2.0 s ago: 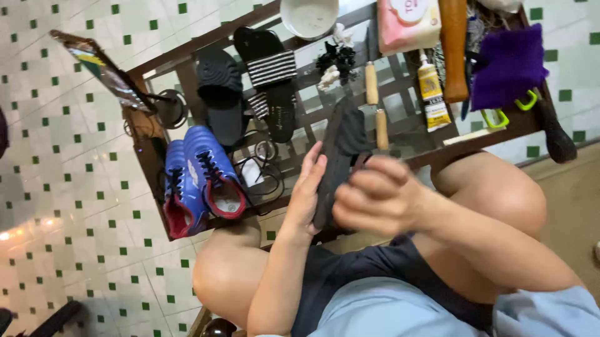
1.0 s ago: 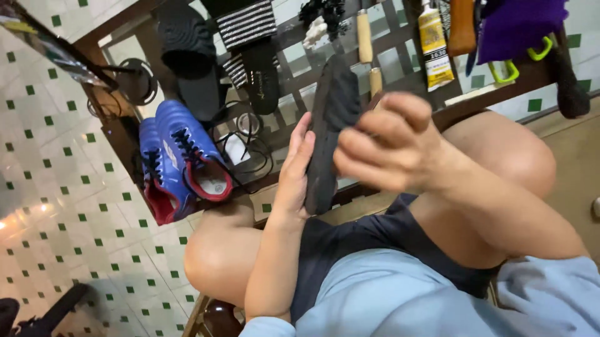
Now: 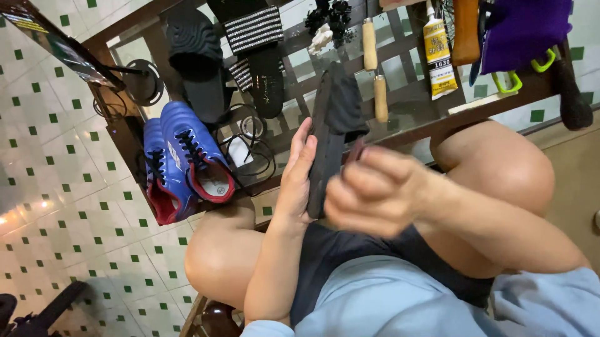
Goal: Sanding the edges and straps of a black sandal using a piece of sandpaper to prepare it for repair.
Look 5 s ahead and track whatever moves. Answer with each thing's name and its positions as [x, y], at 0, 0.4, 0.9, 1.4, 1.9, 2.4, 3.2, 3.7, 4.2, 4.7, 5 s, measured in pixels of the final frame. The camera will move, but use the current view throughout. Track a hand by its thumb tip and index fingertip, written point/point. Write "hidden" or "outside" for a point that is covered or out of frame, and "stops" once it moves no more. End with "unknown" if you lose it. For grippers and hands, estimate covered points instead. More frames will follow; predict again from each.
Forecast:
black slide sandal: [332, 134] [332, 134] [317, 139] [311, 142] [316, 143] [326, 143] [329, 141] [327, 170] [331, 157] stops
folded reddish-brown sandpaper: [354, 154] [356, 148] [343, 156] hidden hidden hidden hidden hidden [374, 139] [378, 119] [343, 179]
left hand: [310, 137]/[309, 118] [307, 137]/[306, 119] [297, 140]/[316, 154] [297, 136]/[305, 148] [304, 143]/[311, 144] [310, 149]/[320, 139] [312, 148]/[320, 139] [328, 172]/[319, 145] [333, 168]/[317, 150] [318, 177]/[312, 152] [319, 171]/[311, 152]
right hand: [326, 206]/[327, 201] [327, 202]/[326, 202] [334, 151]/[361, 144] [334, 136]/[336, 149] [322, 141]/[340, 141] [334, 138]/[342, 145] [344, 180]/[358, 188] [365, 153]/[349, 175] [353, 175]/[343, 172] [339, 170]/[354, 149] [343, 182]/[347, 161]

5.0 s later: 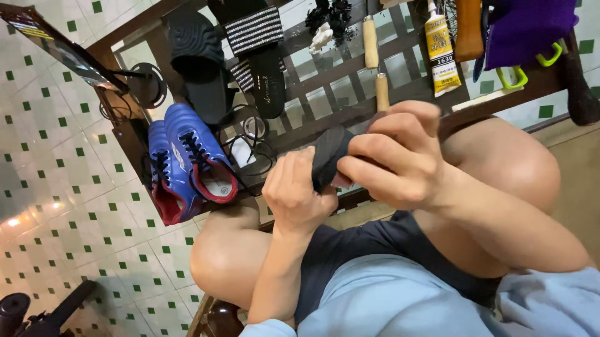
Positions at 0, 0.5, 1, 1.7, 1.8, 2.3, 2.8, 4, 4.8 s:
black slide sandal: [327, 156] [324, 164] [323, 175] [312, 158] [308, 156] [308, 152] [303, 157] [307, 155] [317, 151]
folded reddish-brown sandpaper: [341, 178] [361, 160] [345, 142] [340, 147] [344, 148] [343, 145] [343, 147] [345, 158] [334, 186]
left hand: [320, 169]/[312, 151] [320, 174]/[310, 152] [322, 179]/[302, 167] [313, 165]/[297, 150] [312, 162]/[294, 146] [286, 161]/[289, 150] [272, 171]/[286, 161] [287, 166]/[287, 155] [315, 166]/[304, 147]
right hand: [341, 181]/[346, 160] [366, 146]/[358, 144] [357, 120]/[345, 128] [347, 131]/[345, 133] [357, 130]/[349, 134] [350, 124]/[348, 129] [339, 136]/[353, 132] [345, 148]/[349, 140] [345, 179]/[338, 168]

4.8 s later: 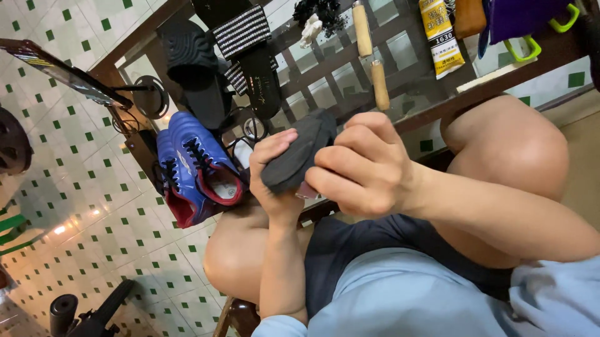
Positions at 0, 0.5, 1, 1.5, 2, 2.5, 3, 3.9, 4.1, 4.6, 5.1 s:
black slide sandal: [298, 153] [279, 164] [304, 150] [308, 152] [321, 171] [305, 152] [300, 141] [291, 127] [294, 132] stops
folded reddish-brown sandpaper: [307, 190] [322, 138] [327, 137] [325, 145] [337, 101] [326, 123] [328, 141] [313, 165] [316, 151] [320, 131] [319, 158]
left hand: [295, 169]/[286, 149] [273, 176]/[242, 166] [326, 163]/[289, 156] [323, 157]/[301, 132] [340, 173]/[317, 142] [339, 160]/[277, 140] [300, 167]/[290, 156] [284, 170]/[279, 167] [288, 179]/[281, 173] [284, 191]/[279, 178] [295, 176]/[278, 173]
right hand: [315, 182]/[313, 170] [325, 127]/[333, 123] [334, 144]/[332, 146] [332, 195]/[316, 185] [340, 109]/[329, 131] [340, 99]/[337, 109] [343, 121]/[332, 128] [310, 158]/[322, 146] [305, 139]/[328, 134] [333, 106]/[331, 116] [313, 150]/[327, 141]

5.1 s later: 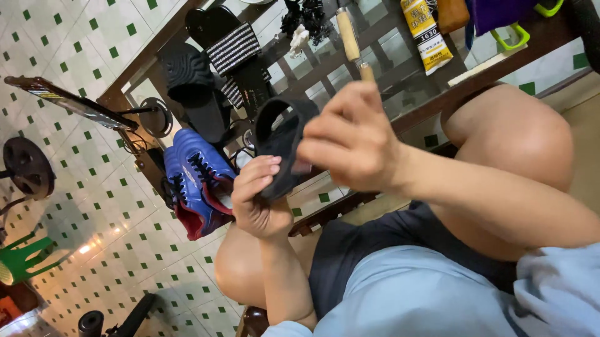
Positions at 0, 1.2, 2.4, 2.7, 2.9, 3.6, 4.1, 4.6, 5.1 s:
black slide sandal: [283, 142] [281, 139] [310, 148] [299, 155] [292, 158] [288, 161] stops
folded reddish-brown sandpaper: [301, 166] [297, 191] [325, 145] [301, 169] [301, 163] [296, 174] [301, 141] [301, 154] [303, 157]
left hand: [285, 184]/[268, 182] [297, 179]/[287, 167] [307, 156]/[299, 147] [289, 179]/[297, 157] [291, 187]/[292, 163] [285, 187]/[292, 172] [286, 191]/[289, 172] [290, 186]/[287, 163] [283, 183]/[287, 160]
right hand: [293, 158]/[308, 148] [298, 183]/[306, 173] [350, 120]/[330, 130] [293, 170]/[315, 161] [287, 165]/[314, 150] [289, 177]/[309, 161] [288, 142]/[325, 131] [290, 158]/[318, 143] [296, 161]/[310, 143]

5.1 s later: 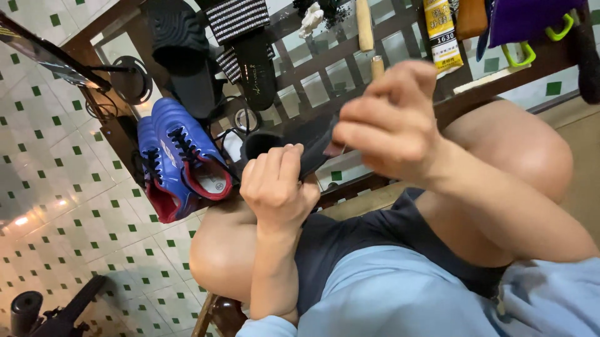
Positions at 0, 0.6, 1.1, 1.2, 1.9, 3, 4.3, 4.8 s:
black slide sandal: [296, 150] [291, 148] [301, 146] [298, 147] [298, 136] [295, 135] [297, 135] [302, 141]
folded reddish-brown sandpaper: [334, 148] [332, 130] [324, 147] [324, 143] [319, 186] [345, 117] [324, 171] [336, 152]
left hand: [290, 173]/[299, 148] [303, 158]/[289, 155] [317, 165]/[303, 153] [307, 167]/[298, 155] [307, 169]/[296, 153] [296, 183]/[266, 176] [297, 177]/[298, 167] [309, 178]/[295, 174]
right hand: [330, 151]/[340, 133] [354, 96]/[340, 114] [343, 118]/[328, 133] [346, 115]/[330, 129] [338, 185]/[329, 170] [373, 89]/[365, 106] [336, 158]/[330, 155] [339, 134]/[345, 137]

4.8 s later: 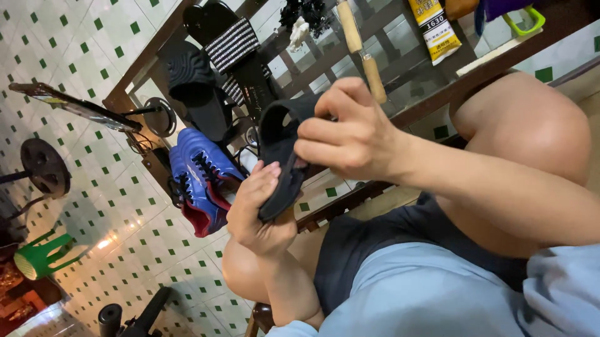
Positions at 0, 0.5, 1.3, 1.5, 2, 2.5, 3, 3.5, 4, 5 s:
black slide sandal: [282, 153] [282, 152] [284, 146] [284, 150] [284, 152] [292, 136] [295, 140] [283, 153] [283, 156] [281, 147]
folded reddish-brown sandpaper: [300, 162] [298, 153] [292, 186] [296, 176] [298, 140] [300, 151] [303, 164] [307, 127] [301, 139] [278, 172]
left hand: [295, 186]/[278, 184] [294, 187]/[273, 184] [296, 181]/[283, 174] [301, 183]/[285, 175] [299, 179]/[279, 180] [303, 153]/[309, 152] [312, 156]/[300, 151] [283, 168]/[247, 136] [300, 192]/[258, 158] [279, 162]/[264, 170]
right hand: [296, 146]/[310, 146] [298, 130]/[304, 136] [298, 166]/[303, 163] [290, 167]/[307, 160] [302, 119]/[321, 129] [311, 175]/[307, 172] [309, 130]/[317, 143] [333, 104]/[324, 115] [332, 121]/[315, 126] [284, 156]/[288, 160]

